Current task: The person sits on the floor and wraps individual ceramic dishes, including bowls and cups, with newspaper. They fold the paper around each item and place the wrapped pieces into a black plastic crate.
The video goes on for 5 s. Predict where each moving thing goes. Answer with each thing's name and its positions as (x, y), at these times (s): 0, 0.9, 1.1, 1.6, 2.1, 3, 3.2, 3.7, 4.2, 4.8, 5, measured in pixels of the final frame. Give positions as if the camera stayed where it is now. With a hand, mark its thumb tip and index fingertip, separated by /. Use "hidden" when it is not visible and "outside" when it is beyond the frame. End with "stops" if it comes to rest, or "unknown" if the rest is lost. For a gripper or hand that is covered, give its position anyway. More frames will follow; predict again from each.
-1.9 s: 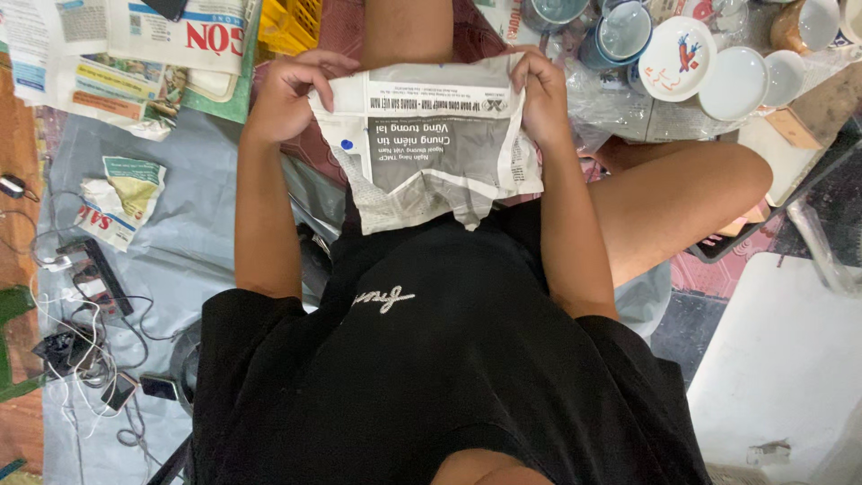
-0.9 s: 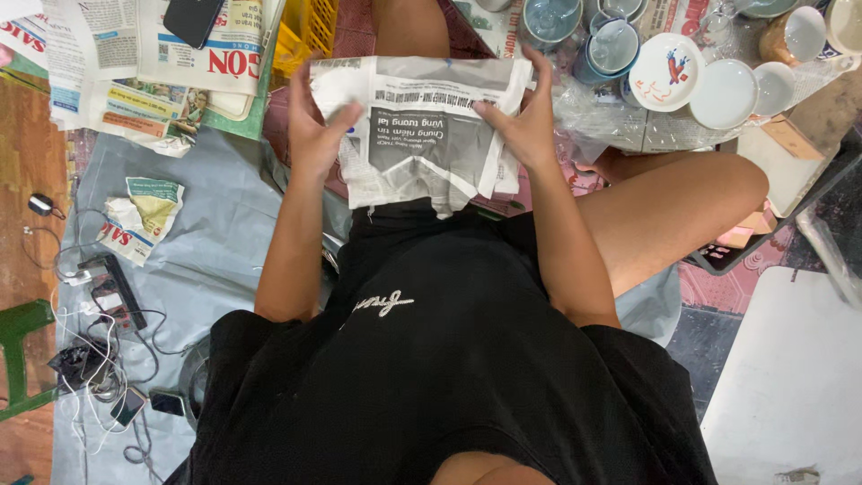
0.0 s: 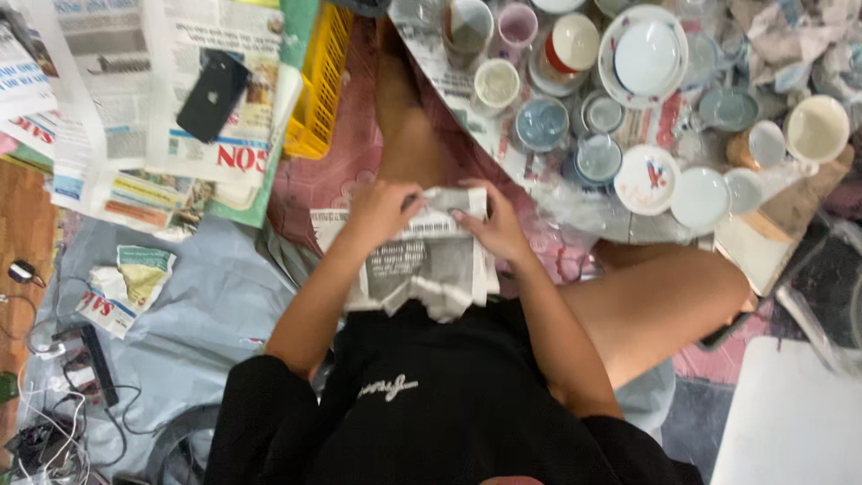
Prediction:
newspaper sheet with dark gray advert: (415, 253) (422, 248) (421, 231) (402, 207) (403, 205) (408, 207) (398, 223) (406, 232) (403, 260) (425, 265) (450, 307)
left hand: (428, 202)/(422, 196) (353, 207)/(348, 199) (366, 217)/(363, 206) (351, 207)/(351, 196) (346, 223)/(345, 208) (337, 202)/(334, 192) (325, 216)/(329, 205) (310, 241)/(338, 230) (397, 251)/(391, 223) (400, 243)/(392, 228) (425, 275)/(426, 249)
right hand: (457, 210)/(463, 186) (506, 183)/(501, 197) (503, 173)/(503, 185) (461, 207)/(462, 198) (472, 194)/(471, 189) (485, 178)/(489, 172) (482, 191)/(480, 186) (485, 214)/(466, 211) (453, 232)/(467, 209) (481, 248)/(495, 227) (498, 298)/(512, 277)

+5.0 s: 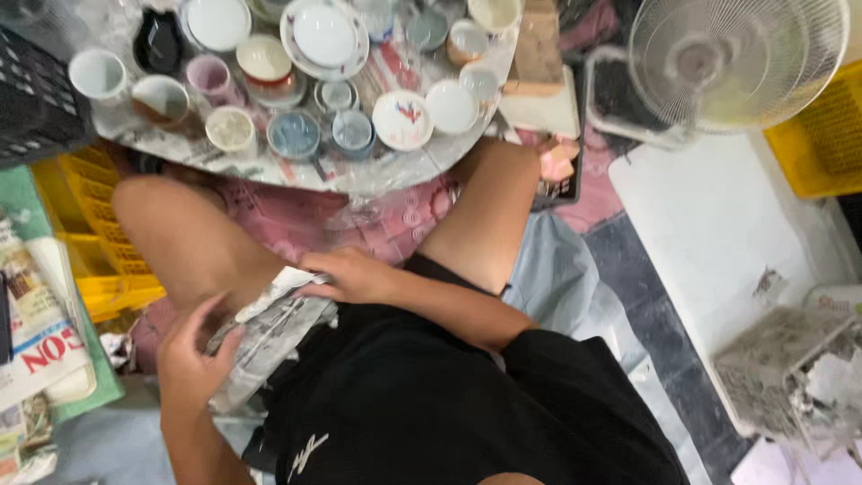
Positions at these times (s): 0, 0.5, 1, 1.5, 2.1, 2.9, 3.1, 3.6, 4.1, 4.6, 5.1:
newspaper sheet with dark gray advert: (273, 334) (274, 334) (258, 354) (194, 271) (212, 273) (240, 330) (229, 308) (202, 322) (227, 349) (208, 348) (197, 333)
left hand: (236, 328)/(219, 308) (249, 326)/(240, 314) (245, 344)/(237, 328) (188, 302)/(179, 293) (195, 309)/(185, 290) (171, 337)/(166, 315) (184, 341)/(161, 328) (169, 367)/(148, 362) (178, 368)/(183, 370) (151, 388)/(155, 371) (149, 357)/(149, 349)
right hand: (299, 295)/(295, 271) (308, 282)/(298, 274) (266, 282)/(265, 251) (245, 296)/(230, 269) (246, 277)/(240, 266) (245, 305)/(233, 255) (237, 287)/(239, 254) (234, 309)/(225, 294) (249, 323)/(239, 303) (230, 320)/(214, 298) (227, 295)/(209, 284)

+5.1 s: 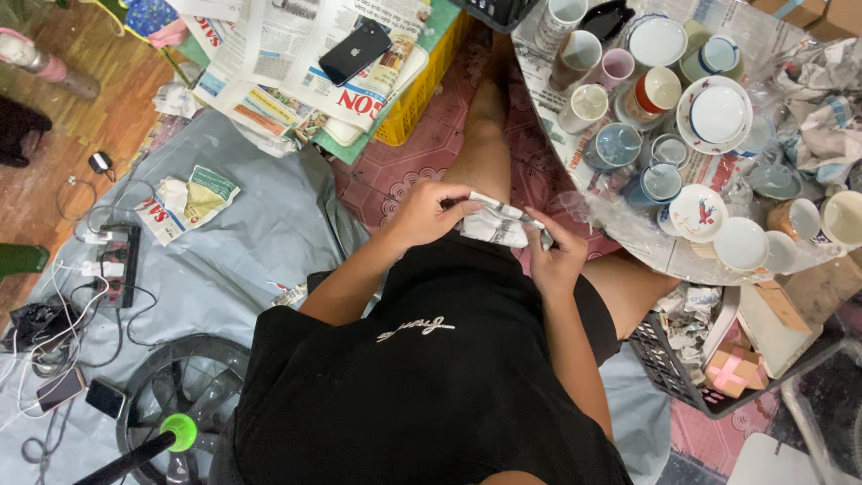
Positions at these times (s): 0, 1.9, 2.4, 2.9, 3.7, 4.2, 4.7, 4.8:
right hand: (528, 223)/(533, 207) (582, 179)/(600, 154) (558, 179)/(574, 153) (620, 190)/(631, 168) (828, 162)/outside unknown

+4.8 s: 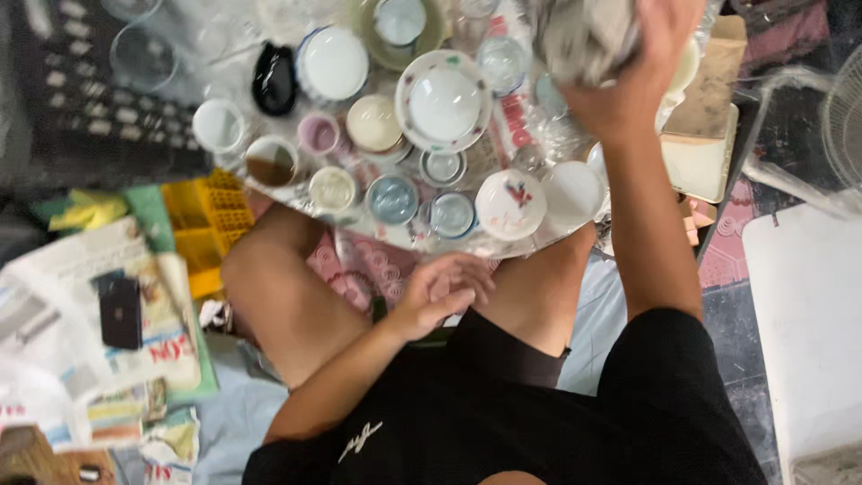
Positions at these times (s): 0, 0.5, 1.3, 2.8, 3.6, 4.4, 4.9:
crumpled newspaper sheet with blue headline: (587, 40) (399, 328) (385, 385) (368, 366) (341, 360) (363, 338) (430, 324)
small light blue patterned bowl: hidden hidden hidden hidden (367, 341) (423, 400) (627, 182)
left hand: (467, 294)/(483, 263) (363, 340)/(413, 311) (339, 382)/(391, 332) (331, 346)/(375, 305) (316, 326)/(345, 291) (367, 323)/(388, 298) (435, 298)/(445, 294)
right hand: (564, 60)/(625, 11) (420, 373)/(379, 382) (393, 432)/(391, 400) (412, 409)/(404, 381) outside/(403, 472) (458, 407)/(454, 395) (643, 213)/(638, 205)

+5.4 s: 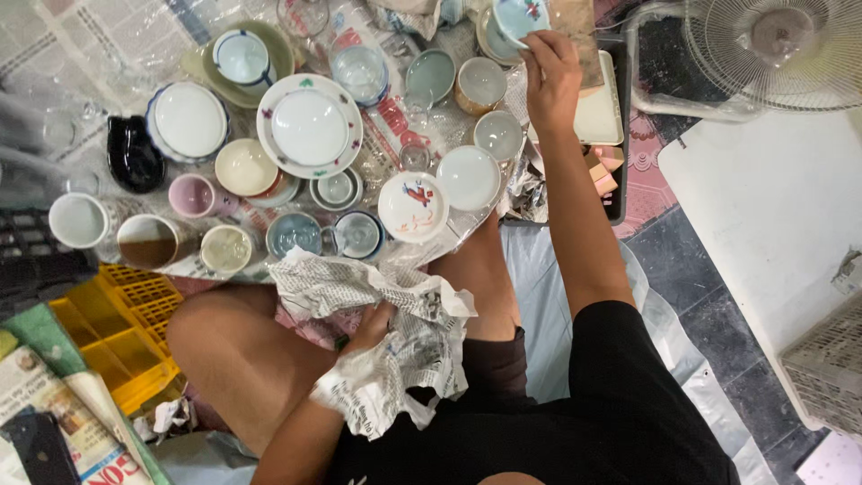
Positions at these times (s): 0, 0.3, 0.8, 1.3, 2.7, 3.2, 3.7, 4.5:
crumpled newspaper sheet with blue headline: (397, 330) (393, 331) (384, 318) (390, 337) (209, 443) (256, 432) (267, 408) outside
small light blue patterned bowl: (520, 19) (509, 19) (486, 40) stops
left hand: (406, 306)/(414, 302) (410, 306)/(418, 301) (400, 288)/(414, 277) (371, 305)/(377, 278) outside outside (284, 477)/(242, 443) outside
right hand: (527, 52)/(528, 40) (515, 54)/(513, 43) (520, 67)/(528, 38) (423, 339)/(420, 270) (308, 352)/(323, 308) (336, 330)/(331, 307) (353, 334)/(351, 300) outside/(252, 483)

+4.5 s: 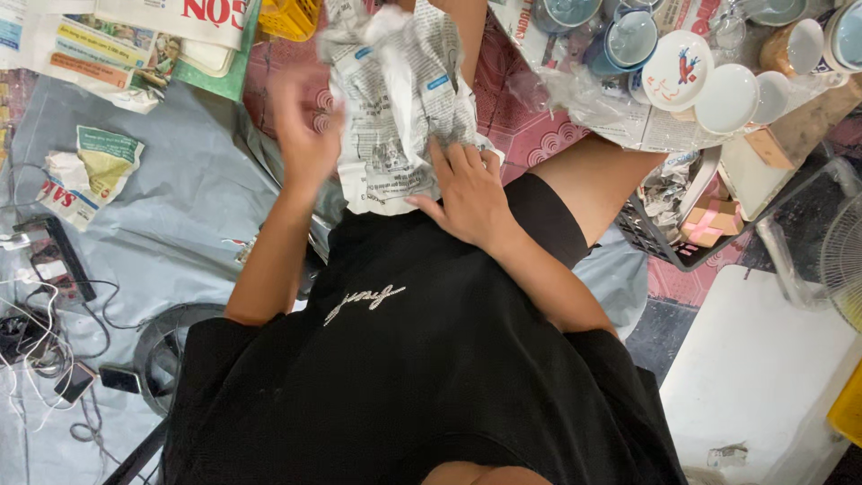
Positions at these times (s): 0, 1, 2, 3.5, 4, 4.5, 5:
crumpled newspaper sheet with blue headline: (397, 115) (455, 97) (453, 38) (438, 56) (448, 56) outside hidden
left hand: (345, 110)/(321, 81) (474, 169)/(467, 111) (438, 136)/(435, 83) (429, 109)/(434, 24) (419, 64)/(433, 7) outside outside
right hand: (410, 200)/(434, 138) (467, 215)/(480, 174) (453, 78)/(473, 26) (462, 102)/(440, 40) (475, 73)/(502, 21) (431, 114)/(478, 70) (435, 103)/(467, 64)

